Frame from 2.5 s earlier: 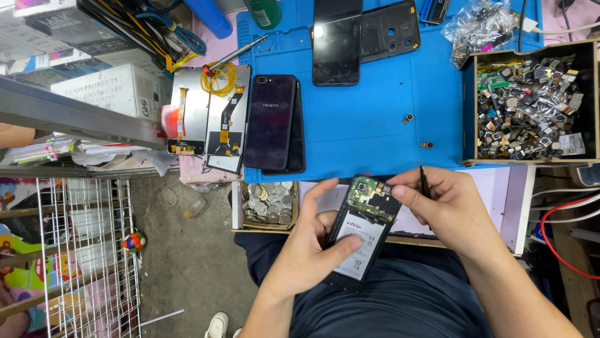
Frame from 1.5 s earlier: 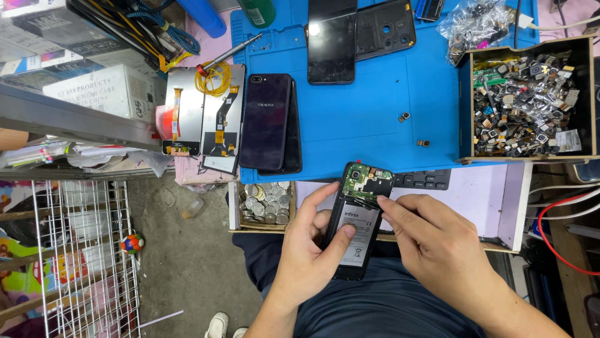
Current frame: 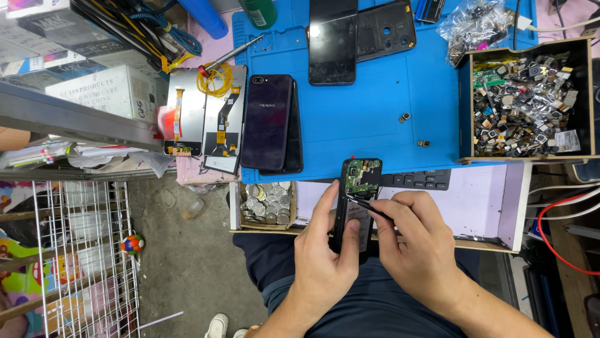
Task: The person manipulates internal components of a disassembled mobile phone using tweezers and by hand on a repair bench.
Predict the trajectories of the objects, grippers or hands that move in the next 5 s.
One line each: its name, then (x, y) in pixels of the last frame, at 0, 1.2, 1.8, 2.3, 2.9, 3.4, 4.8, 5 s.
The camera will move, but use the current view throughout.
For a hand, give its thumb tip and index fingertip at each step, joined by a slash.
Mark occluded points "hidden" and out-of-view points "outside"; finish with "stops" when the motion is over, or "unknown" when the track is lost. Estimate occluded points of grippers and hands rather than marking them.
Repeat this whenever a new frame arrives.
opened Infinix phone body: (356, 208) (346, 227) (347, 226) (348, 226) (346, 227) (344, 222) (345, 209) (344, 209)
green phone circuit board: (363, 177) (355, 188) (355, 189) (359, 192) (354, 187) stops
black tweezers: (373, 209) (430, 197) (432, 196) (426, 197) (418, 194) (410, 228) (391, 208) (390, 210)
left hand: (355, 221)/(334, 180) (337, 233)/(320, 187) (336, 231)/(319, 188) (341, 234)/(324, 191) (335, 232)/(319, 188) (335, 232)/(313, 188) (336, 227)/(323, 195) (334, 229)/(317, 193)
right hand: (376, 212)/(376, 202) (414, 204)/(409, 187) (426, 202)/(414, 187) (436, 211)/(407, 184) (413, 203)/(411, 181) (403, 230)/(404, 214) (398, 215)/(390, 215) (396, 217)/(387, 216)

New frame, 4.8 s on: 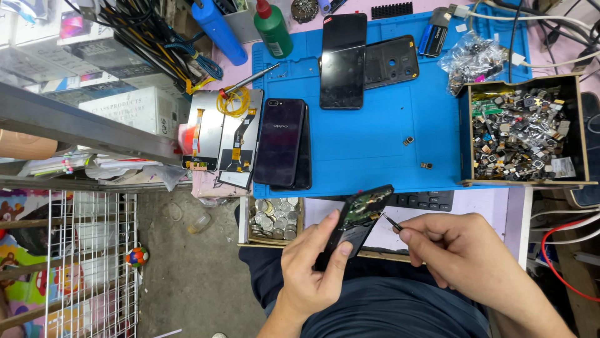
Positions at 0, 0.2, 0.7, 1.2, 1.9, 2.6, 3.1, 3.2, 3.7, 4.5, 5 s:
opened Infinix phone body: (354, 225) (353, 225) (373, 228) (345, 233) (346, 234) (340, 240) (346, 223) (348, 222) (369, 239) (354, 244) (361, 237)
green phone circuit board: (366, 206) (363, 203) (354, 201) (345, 200) (340, 203) (339, 208) (343, 198) (344, 199) (356, 204) (339, 209) (344, 213)
black tweezers: (397, 227) (397, 229) (394, 232) (387, 226) (398, 239) (394, 243) (394, 246) (395, 246) (394, 223) (386, 222) (409, 224)
left hand: (345, 242)/(334, 211) (344, 244)/(328, 209) (351, 253)/(347, 239) (334, 246)/(309, 206) (339, 242)/(311, 192) (337, 235)/(311, 191) (370, 214)/(307, 162) (371, 213)/(320, 163) (366, 220)/(347, 181) (363, 238)/(336, 190) (372, 226)/(341, 193)
right hand: (405, 233)/(396, 234) (402, 236)/(394, 234) (402, 235)/(393, 240) (398, 241)/(389, 232) (386, 237)/(383, 220) (387, 244)/(385, 224) (380, 241)/(379, 222) (381, 243)/(379, 223) (397, 236)/(389, 220) (393, 237)/(389, 213) (386, 224)/(377, 203)

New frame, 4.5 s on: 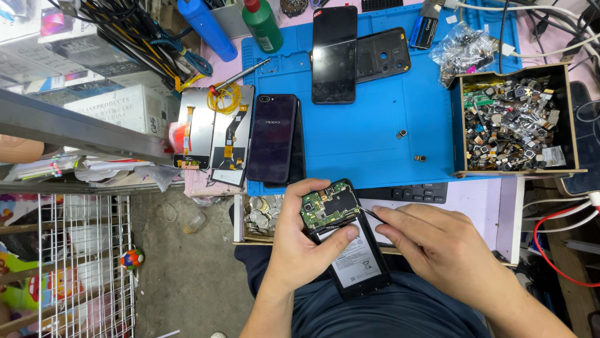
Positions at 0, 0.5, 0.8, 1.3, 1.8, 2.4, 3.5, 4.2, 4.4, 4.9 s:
opened Infinix phone body: (346, 239) (352, 232) (352, 234) (343, 240) (348, 238) (350, 226) (351, 245) (354, 241) (351, 240) (345, 189)
green phone circuit board: (330, 206) (336, 209) (335, 210) (332, 213) (337, 214) (345, 216) (343, 212) (351, 212) (366, 196) (433, 216)
black tweezers: (377, 217) (400, 218) (403, 224) (393, 229) (408, 227) (403, 238) (401, 204) (392, 209) (410, 195) (438, 229)
left hand: (354, 233)/(327, 186) (364, 222)/(332, 189) (350, 221)/(331, 192) (354, 221)/(331, 194) (357, 222)/(335, 197) (361, 218)/(343, 201) (360, 224)/(343, 196) (342, 217)/(343, 193) (325, 207)/(340, 190) (324, 159)/(325, 140)
right hand: (384, 232)/(379, 208) (377, 219)/(368, 198) (387, 228)/(368, 205) (384, 226)/(372, 212) (393, 221)/(388, 202) (382, 223)/(375, 203) (381, 214)/(369, 187) (365, 214)/(369, 202) (388, 191)/(385, 178) (449, 226)/(457, 231)

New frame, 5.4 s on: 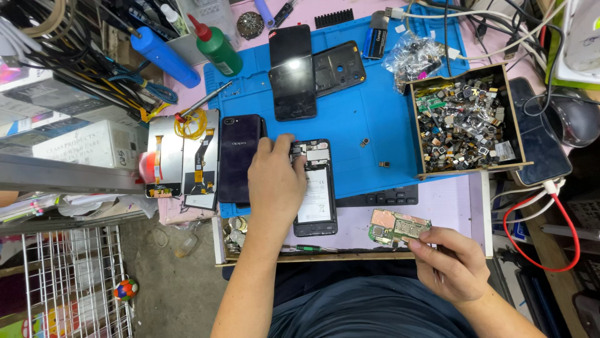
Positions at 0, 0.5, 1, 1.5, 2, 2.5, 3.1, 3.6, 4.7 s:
green phone circuit board: (398, 228) (399, 228) (383, 228) (387, 210) (409, 216) (400, 225) (404, 225) (394, 228) (404, 269)
black tweezers: (437, 265) (429, 247) (416, 242) (426, 230) (452, 256) (438, 248) (445, 242) hidden (459, 233)
small phone camera module: (384, 164) (384, 164) (384, 164) (384, 164) (384, 164) (384, 164) (379, 184) (375, 202) hidden
left hand: (301, 157)/(291, 139) (372, 233)/(375, 222) (365, 233)/(366, 227) (354, 198)/(365, 187) (384, 109)/(408, 93) (387, 158)/(394, 145) (381, 157)/(376, 151) (367, 205)/(373, 195) (379, 274)/(388, 268)
right hand: (413, 239)/(417, 243) (407, 242)/(409, 245) (396, 251)/(389, 240) (411, 235)/(400, 225) (418, 232)/(427, 234) (412, 238)/(417, 240) (416, 240)/(422, 242) (417, 232)/(423, 229) (413, 278)/(428, 285)

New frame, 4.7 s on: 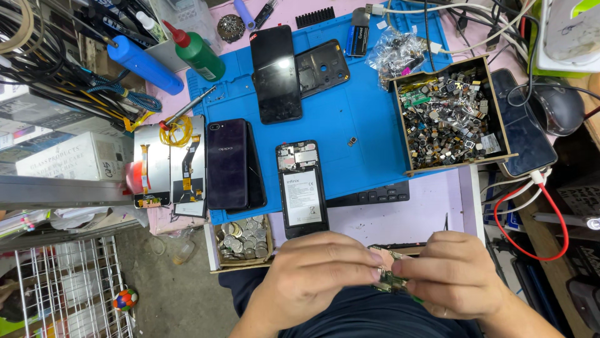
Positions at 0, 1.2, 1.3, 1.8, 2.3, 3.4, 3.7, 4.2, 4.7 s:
opened Infinix phone body: (302, 189) (302, 189) (302, 189) (302, 189) (302, 189) (302, 189) (302, 189) (298, 193) (315, 202)
green phone circuit board: (392, 269) (395, 270) (395, 270) (396, 275) (399, 286) (376, 229) (368, 219) (354, 188) (342, 159)
black tweezers: (446, 230) (443, 231) (443, 232) (447, 232) (447, 232) (426, 233) (415, 224) (398, 209) (391, 173)
left hand: (366, 276)/(374, 270) (361, 287)/(374, 285) (358, 285)/(373, 286) (368, 301)/(385, 273) (380, 291)/(391, 272) (346, 235)/(352, 218) (331, 225)/(335, 205) (291, 216)/(275, 207) (313, 234)/(306, 210)
right hand: (403, 278)/(417, 284) (396, 285)/(428, 295) (396, 286)/(427, 296) (402, 292)/(429, 299) (418, 292)/(442, 297) (396, 234)/(388, 219) (387, 226)/(382, 218) (371, 197)/(372, 181) (365, 166)/(367, 156)

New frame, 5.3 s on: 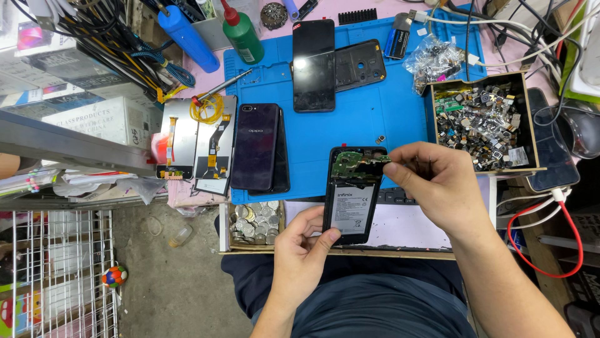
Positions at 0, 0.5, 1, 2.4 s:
opened Infinix phone body: (353, 195) (358, 198) (359, 200) (341, 250)
green phone circuit board: (361, 166) (365, 170) (365, 173) (345, 213)
left hand: (338, 231)/(332, 208) (340, 234)/(333, 211) (339, 236)/(333, 212) (321, 219)/(329, 210)
right hand: (391, 168)/(389, 161) (394, 172)/(394, 166) (392, 173)/(396, 174) (370, 219)/(375, 227)

